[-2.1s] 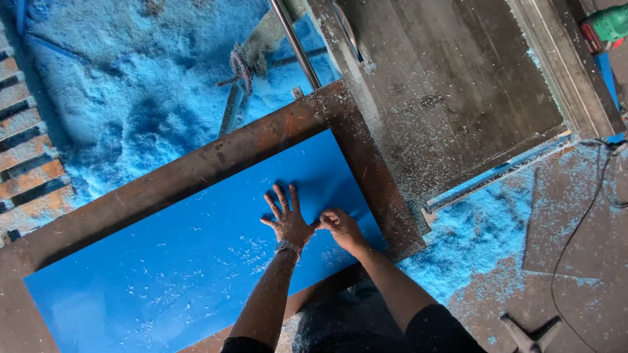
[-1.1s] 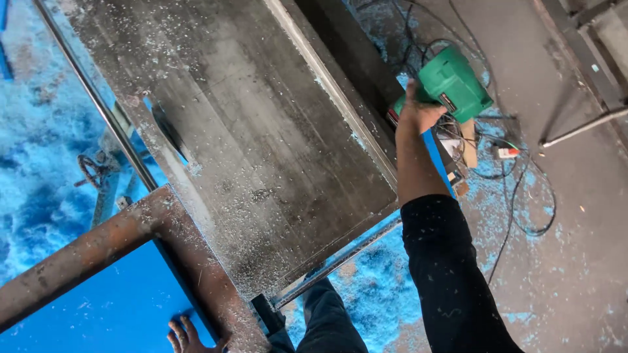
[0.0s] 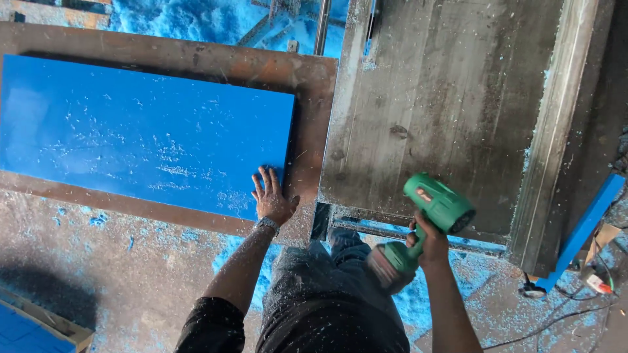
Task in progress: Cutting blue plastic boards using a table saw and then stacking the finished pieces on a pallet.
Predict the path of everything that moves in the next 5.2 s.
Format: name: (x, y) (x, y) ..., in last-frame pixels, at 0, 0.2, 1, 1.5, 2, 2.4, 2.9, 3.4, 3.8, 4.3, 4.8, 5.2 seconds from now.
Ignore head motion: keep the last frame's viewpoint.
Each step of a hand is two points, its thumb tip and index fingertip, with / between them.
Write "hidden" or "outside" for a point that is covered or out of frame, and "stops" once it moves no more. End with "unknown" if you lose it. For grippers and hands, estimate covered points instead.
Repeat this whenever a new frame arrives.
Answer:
green cordless blower: (425, 226) (436, 222) (493, 179) (447, 160) (310, 206) (293, 218) (289, 254) (352, 241) outside outside (623, 153) hidden
left hand: (299, 199)/(270, 170) (299, 203)/(269, 173) (297, 205)/(267, 177) (302, 206)/(272, 177) (310, 203)/(302, 185) (214, 198)/(206, 192) (282, 167)/(281, 168) (311, 200)/(307, 185) (307, 223)/(299, 211) (297, 242)/(290, 240) (277, 222)/(270, 219) (181, 180)/(180, 183)
right hand: (420, 209)/(416, 220) (439, 206)/(434, 215) (496, 165)/(497, 165) (441, 145)/(443, 153) (297, 197)/(312, 206) (290, 216)/(298, 217) (304, 259)/(315, 236) (358, 251)/(363, 241) outside outside outside (351, 222)/(356, 213)

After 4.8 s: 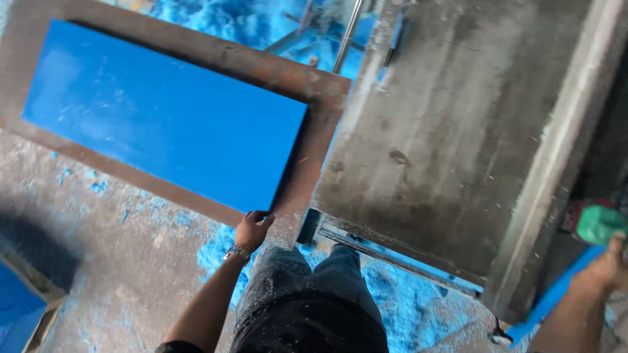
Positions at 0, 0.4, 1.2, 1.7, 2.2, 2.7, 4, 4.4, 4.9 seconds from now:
green cordless blower: (601, 225) hidden hidden hidden outside stops
blue plastic board: (165, 116) (165, 116) (202, 128) (198, 123) (299, 92) (335, 72) (372, 64) (385, 37) (385, 46)
left hand: (272, 217)/(265, 214) (191, 159)/(190, 161) (107, 80)/(85, 73) (110, 87)/(85, 87) (195, 68)/(174, 64) (213, 58)/(192, 52) (242, 53)/(216, 43) (290, 71)/(284, 42) (301, 107)/(306, 70)
right hand: (618, 235)/(609, 237) (341, 234)/(348, 226) (261, 223)/(248, 240) (248, 212)/(232, 227) (361, 177)/(350, 197) (399, 147)/(387, 167) (426, 143)/(410, 173) (423, 134)/(450, 142) (430, 150)/(458, 110)

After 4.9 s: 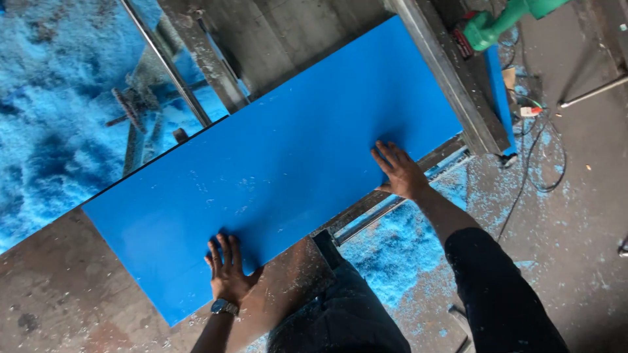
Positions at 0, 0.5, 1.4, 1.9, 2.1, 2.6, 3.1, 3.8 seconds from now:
blue plastic board: (280, 172) (292, 162) (291, 151) (293, 146) (292, 145) (290, 141) (286, 146) (274, 142)
rusty metal sliding table: (108, 294) (108, 294) (112, 310) (113, 307) (114, 305) (118, 301) (131, 283) (156, 283)
left hand: (264, 264)/(232, 237) (268, 260)/(235, 231) (268, 252)/(235, 224) (266, 248)/(233, 219) (265, 247)/(232, 218) (262, 244)/(229, 216) (262, 243)/(228, 212) (260, 237)/(221, 212)
right hand: (376, 190)/(372, 151) (379, 187)/(382, 148) (385, 176)/(379, 140) (384, 173)/(380, 137) (384, 172)/(379, 136) (381, 167)/(377, 131) (380, 166)/(376, 130) (372, 157)/(374, 122)

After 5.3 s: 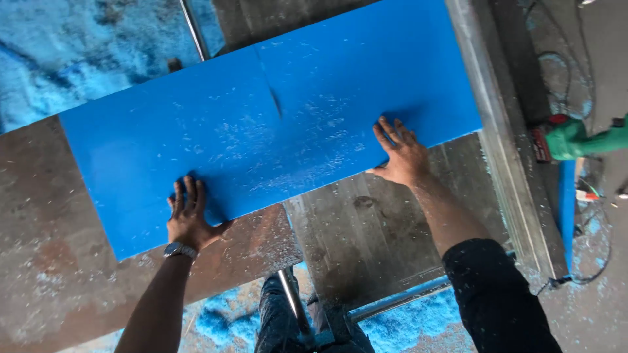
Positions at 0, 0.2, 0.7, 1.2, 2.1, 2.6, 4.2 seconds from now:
blue plastic board: (275, 120) (266, 125) (282, 115) (287, 108) (189, 138) (173, 119) (199, 85)
blue plastic board: hidden hidden hidden hidden (381, 92) (377, 73) (360, 9)
rusty metal sliding table: (88, 235) (107, 258) (92, 232) (81, 232) (91, 223) (98, 228) outside
left hand: (230, 223)/(202, 180) (226, 222)/(197, 179) (235, 213)/(203, 172) (236, 209)/(206, 169) (232, 202)/(202, 161) (216, 194)/(182, 150) (225, 160)/(217, 123)
right hand: (374, 168)/(374, 127) (370, 164)/(368, 124) (376, 161)/(377, 119) (377, 158)/(382, 115) (375, 150)/(379, 108) (377, 139)/(380, 94) unknown

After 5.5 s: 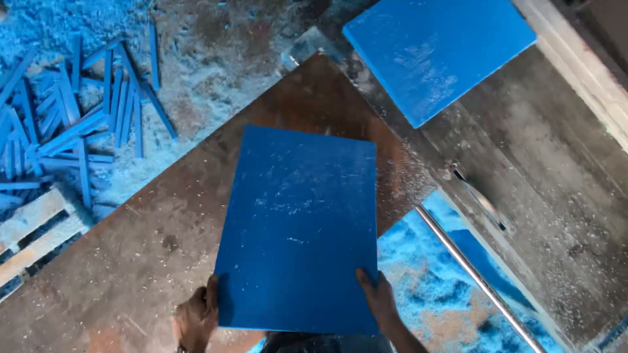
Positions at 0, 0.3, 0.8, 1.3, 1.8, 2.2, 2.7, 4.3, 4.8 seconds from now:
blue plastic board: (302, 226) (308, 259) (405, 287) outside outside outside outside (622, 294) (622, 294)
blue plastic board: (440, 49) (440, 49) (440, 49) (440, 49) (440, 49) (440, 49) (440, 49) (476, 67) (444, 94)
left hand: (215, 273)/(214, 303) (226, 290)/(239, 299) (317, 311)/(318, 307) outside/(509, 326) outside/(543, 342) (559, 327)/(536, 319) (383, 320)/(375, 320) (367, 90)/(361, 91) (347, 132)/(334, 139)
right hand: (361, 268)/(362, 271) (365, 296)/(379, 290) outside/(467, 349) outside outside outside (623, 337)/(594, 318) unknown

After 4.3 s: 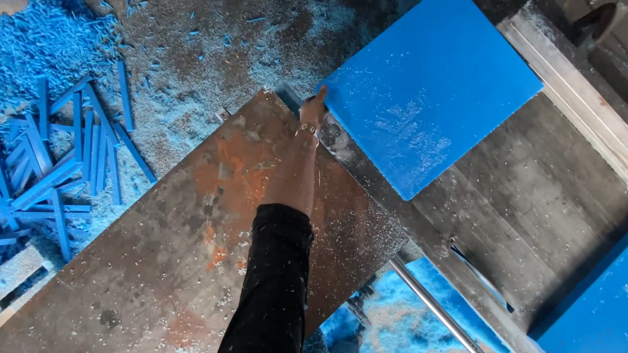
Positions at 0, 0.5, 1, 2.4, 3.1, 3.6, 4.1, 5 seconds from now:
blue plastic board: (594, 316) (594, 316) (594, 316) (594, 316) (594, 316) (594, 316) (581, 261) (565, 241)
blue plastic board: (432, 96) (386, 145) (212, 264) outside hidden hidden hidden hidden
left hand: (329, 113)/(323, 115) (301, 170)/(292, 175) (140, 286)/(121, 293) (218, 324)/(203, 325) outside outside outside (600, 344)/(583, 318)

